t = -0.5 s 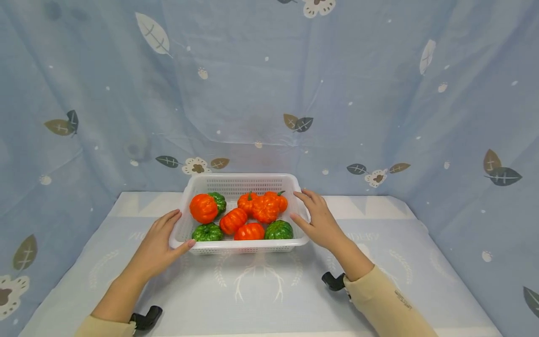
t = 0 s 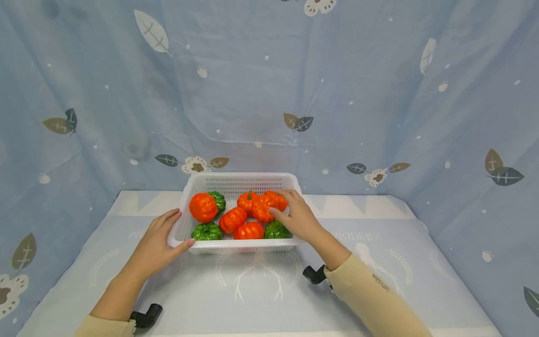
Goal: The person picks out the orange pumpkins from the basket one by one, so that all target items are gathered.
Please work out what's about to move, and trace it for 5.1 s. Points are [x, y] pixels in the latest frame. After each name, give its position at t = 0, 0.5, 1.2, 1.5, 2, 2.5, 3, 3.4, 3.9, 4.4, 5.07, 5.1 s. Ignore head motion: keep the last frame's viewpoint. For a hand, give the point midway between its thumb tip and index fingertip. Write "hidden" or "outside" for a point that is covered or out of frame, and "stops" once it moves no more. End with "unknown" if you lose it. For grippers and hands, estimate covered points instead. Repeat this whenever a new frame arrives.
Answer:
orange pumpkin: [265, 209] [265, 208] [265, 208] [266, 207] [293, 192] [326, 199] [325, 202] [326, 201] [326, 206] stops
right hand: [269, 201] [263, 199] [263, 200] [265, 199] [295, 188] [328, 195] [326, 199] [326, 199] [326, 202] [328, 208] stops

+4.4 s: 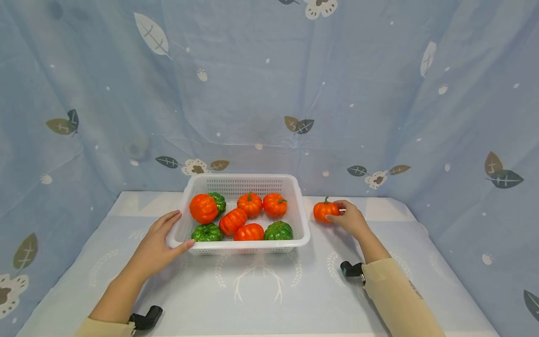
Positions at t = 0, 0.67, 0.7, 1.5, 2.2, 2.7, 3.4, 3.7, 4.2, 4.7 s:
orange pumpkin: [248, 234] [248, 234] [248, 234] [248, 234] [248, 234] [248, 234] [249, 233] [249, 233] [249, 231] [269, 206]
right hand: [328, 210] [328, 209] [328, 209] [331, 205] [295, 206] [259, 221] [247, 229] [246, 231] [248, 227] [272, 204]

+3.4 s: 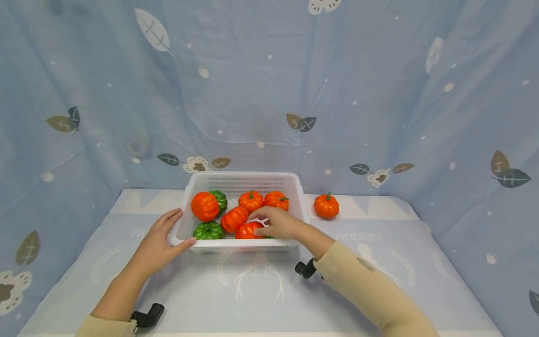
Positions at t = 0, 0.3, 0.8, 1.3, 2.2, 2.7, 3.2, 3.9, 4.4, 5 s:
orange pumpkin: [250, 231] [251, 231] [251, 229] [271, 204] [345, 198] [354, 206] [353, 212] [358, 211] [360, 210] [354, 210]
right hand: [248, 228] [247, 230] [249, 225] [273, 202] [351, 196] [361, 204] [359, 209] [363, 204] [364, 208] [360, 208]

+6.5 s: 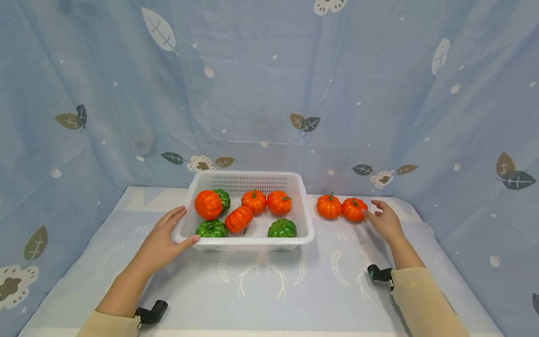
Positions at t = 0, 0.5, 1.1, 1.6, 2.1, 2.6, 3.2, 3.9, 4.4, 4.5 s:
orange pumpkin: [279, 203] [279, 203] [279, 203] [279, 203] [279, 203] [278, 203] [277, 205] [286, 191] [332, 187] [342, 187]
right hand: [365, 206] [354, 200] [316, 191] [284, 195] [269, 199] [270, 202] [268, 206] [280, 189] [327, 186] [338, 187]

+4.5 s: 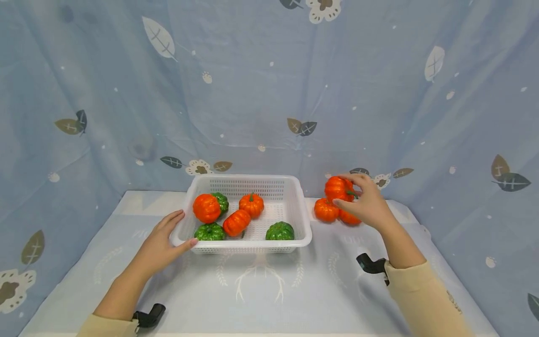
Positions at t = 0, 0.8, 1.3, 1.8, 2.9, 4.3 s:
orange pumpkin: [339, 190] [381, 209] [379, 211] stops
right hand: [334, 189] [377, 202] [376, 205] [373, 207] [371, 203] [284, 207]

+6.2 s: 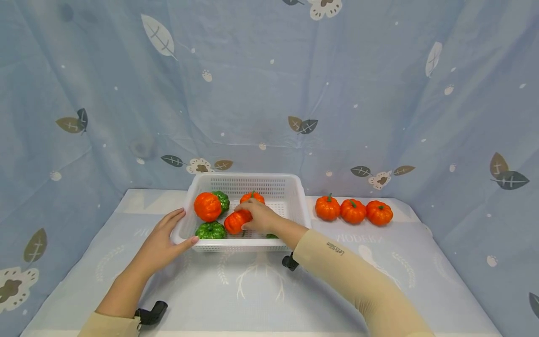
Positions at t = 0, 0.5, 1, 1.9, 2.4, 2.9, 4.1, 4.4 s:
orange pumpkin: [237, 221] [237, 215] [249, 203] [303, 200] [334, 201] [340, 217] [334, 229] [336, 230]
right hand: [235, 221] [236, 213] [251, 202] [307, 204] [337, 204] [342, 215] [337, 221] [336, 222]

